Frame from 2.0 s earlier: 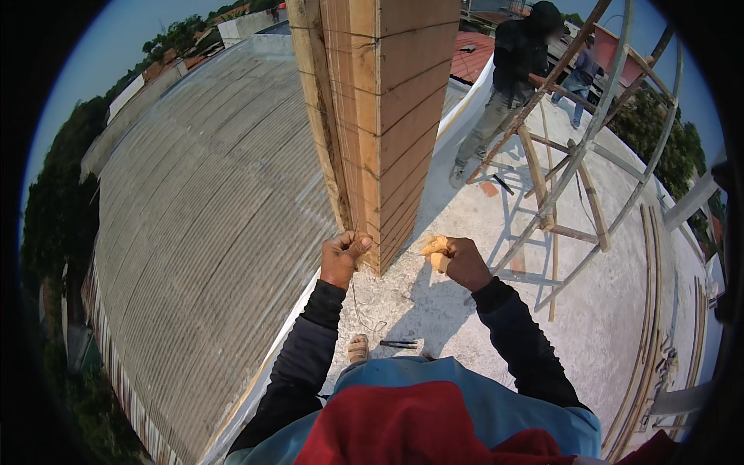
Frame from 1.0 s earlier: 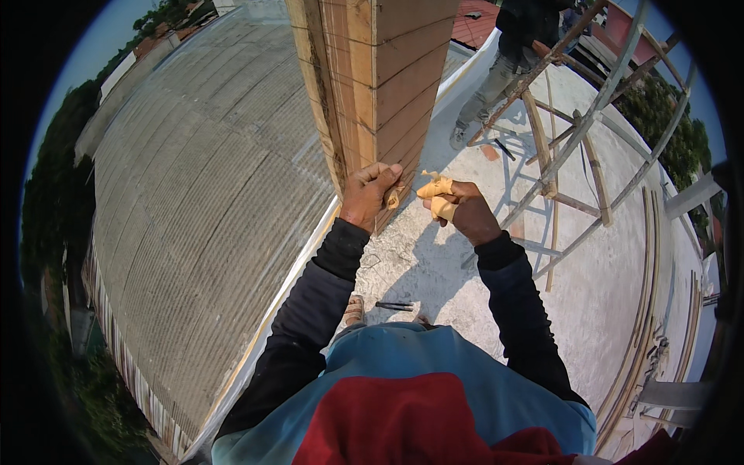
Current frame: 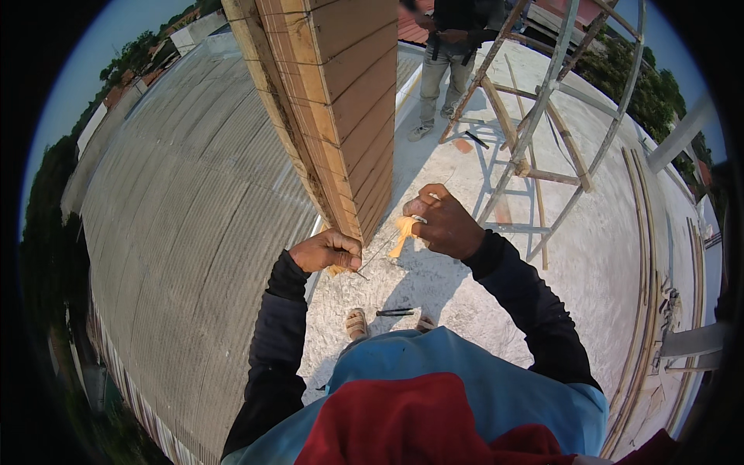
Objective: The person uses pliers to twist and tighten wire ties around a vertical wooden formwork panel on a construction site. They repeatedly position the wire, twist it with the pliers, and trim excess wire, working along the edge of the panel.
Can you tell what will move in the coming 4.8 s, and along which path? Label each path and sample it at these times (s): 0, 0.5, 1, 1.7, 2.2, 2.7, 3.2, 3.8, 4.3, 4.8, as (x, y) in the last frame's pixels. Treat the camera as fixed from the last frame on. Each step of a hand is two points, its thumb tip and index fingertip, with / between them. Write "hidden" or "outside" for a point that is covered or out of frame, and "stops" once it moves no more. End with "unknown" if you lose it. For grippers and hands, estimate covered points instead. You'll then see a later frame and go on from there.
thin metal tie wire: (378, 250) (384, 246) (397, 233) (386, 240) (383, 214) (387, 220) (388, 220) (403, 220) (408, 230) (404, 231)
left hand: (358, 264)/(356, 269) (356, 272)/(352, 276) (358, 271)/(352, 275) (375, 229)/(380, 243) (371, 211)/(381, 203) (355, 199)/(375, 209) (366, 209)/(387, 206) (384, 230)/(400, 221) (394, 239)/(405, 233) (409, 235)/(412, 234)
right hand: (423, 231)/(416, 230) (427, 221)/(422, 216) (449, 203)/(445, 194) (408, 236)/(398, 216) (410, 223)/(409, 216) (424, 226)/(421, 210) (433, 223)/(423, 208) (447, 224)/(430, 202) (448, 219)/(431, 195) (422, 231)/(414, 218)

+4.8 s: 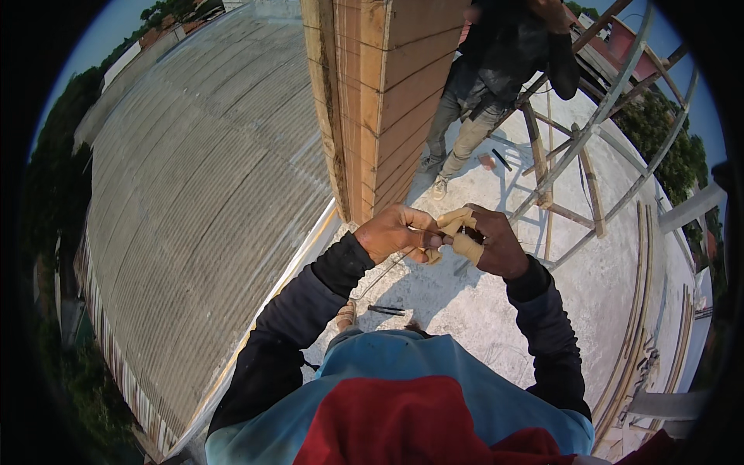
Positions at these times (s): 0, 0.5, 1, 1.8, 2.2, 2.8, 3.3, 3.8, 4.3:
thin metal tie wire: (435, 237) (434, 236) (430, 231) (433, 229) (432, 223) (435, 217) (433, 222) (431, 233) (437, 248)
left hand: (440, 243)/(441, 242) (432, 247)/(430, 242) (435, 240)/(425, 220) (424, 230)/(426, 233) (427, 222)/(432, 218) (436, 224)/(432, 213) (431, 223)/(430, 213) (415, 230)/(416, 222) (429, 256)/(426, 255)
right hand: (453, 242)/(448, 227) (446, 242)/(441, 228) (449, 236)/(449, 225) (456, 231)/(449, 225) (454, 221)/(448, 215) (450, 216)/(445, 211) (440, 232)/(438, 224) (441, 237)/(434, 230) (449, 250)/(445, 242)

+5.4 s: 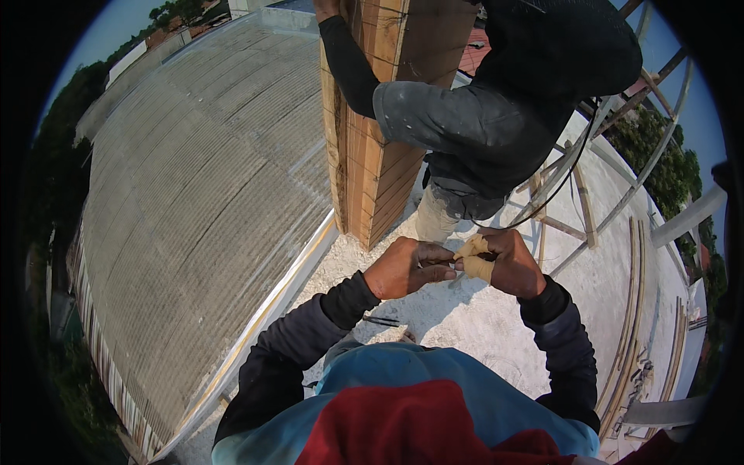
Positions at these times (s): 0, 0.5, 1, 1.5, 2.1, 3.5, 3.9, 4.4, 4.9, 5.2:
thin metal tie wire: (451, 263) (459, 258) (483, 250) (480, 251) (446, 242) (436, 238) (438, 240) (436, 252) stops
left hand: (453, 280)/(452, 263) (462, 272)/(463, 259) (479, 255)/(472, 222) (469, 244)/(473, 245) (444, 226)/(439, 225) (423, 247)/(438, 236) (424, 250)/(440, 230) (424, 267)/(428, 242) (423, 266)/(445, 262) (427, 275)/(438, 267)
right hand: (461, 268)/(461, 256) (475, 267)/(479, 257) (501, 259)/(507, 251) (494, 257)/(494, 249) (453, 248)/(454, 243) (449, 236)/(450, 232) (454, 232)/(449, 233) (447, 244)/(442, 245) (456, 235)/(442, 235) (450, 238)/(439, 239)

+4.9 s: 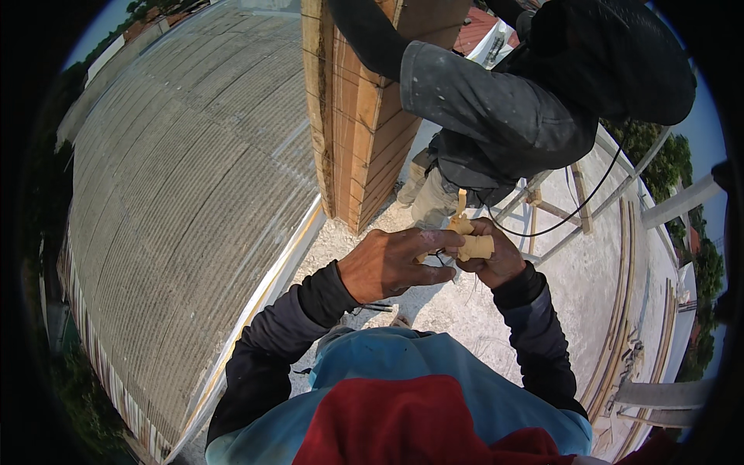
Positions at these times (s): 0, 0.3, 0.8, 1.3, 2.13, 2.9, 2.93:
thin metal tie wire: (439, 258) (435, 261) (439, 248) (421, 269) (436, 276) (437, 261) (437, 261)
left hand: (428, 275)/(452, 274) (432, 284)/(444, 277) (439, 267)/(434, 254) (430, 243)/(425, 252) (427, 283)/(434, 282) (435, 274)/(433, 259) (437, 271)/(432, 258)
right hand: (463, 242)/(447, 239) (457, 244)/(443, 243) (443, 249)/(440, 244) (440, 271)/(443, 260) (448, 279)/(447, 268) (449, 261)/(448, 256) (449, 261)/(447, 255)

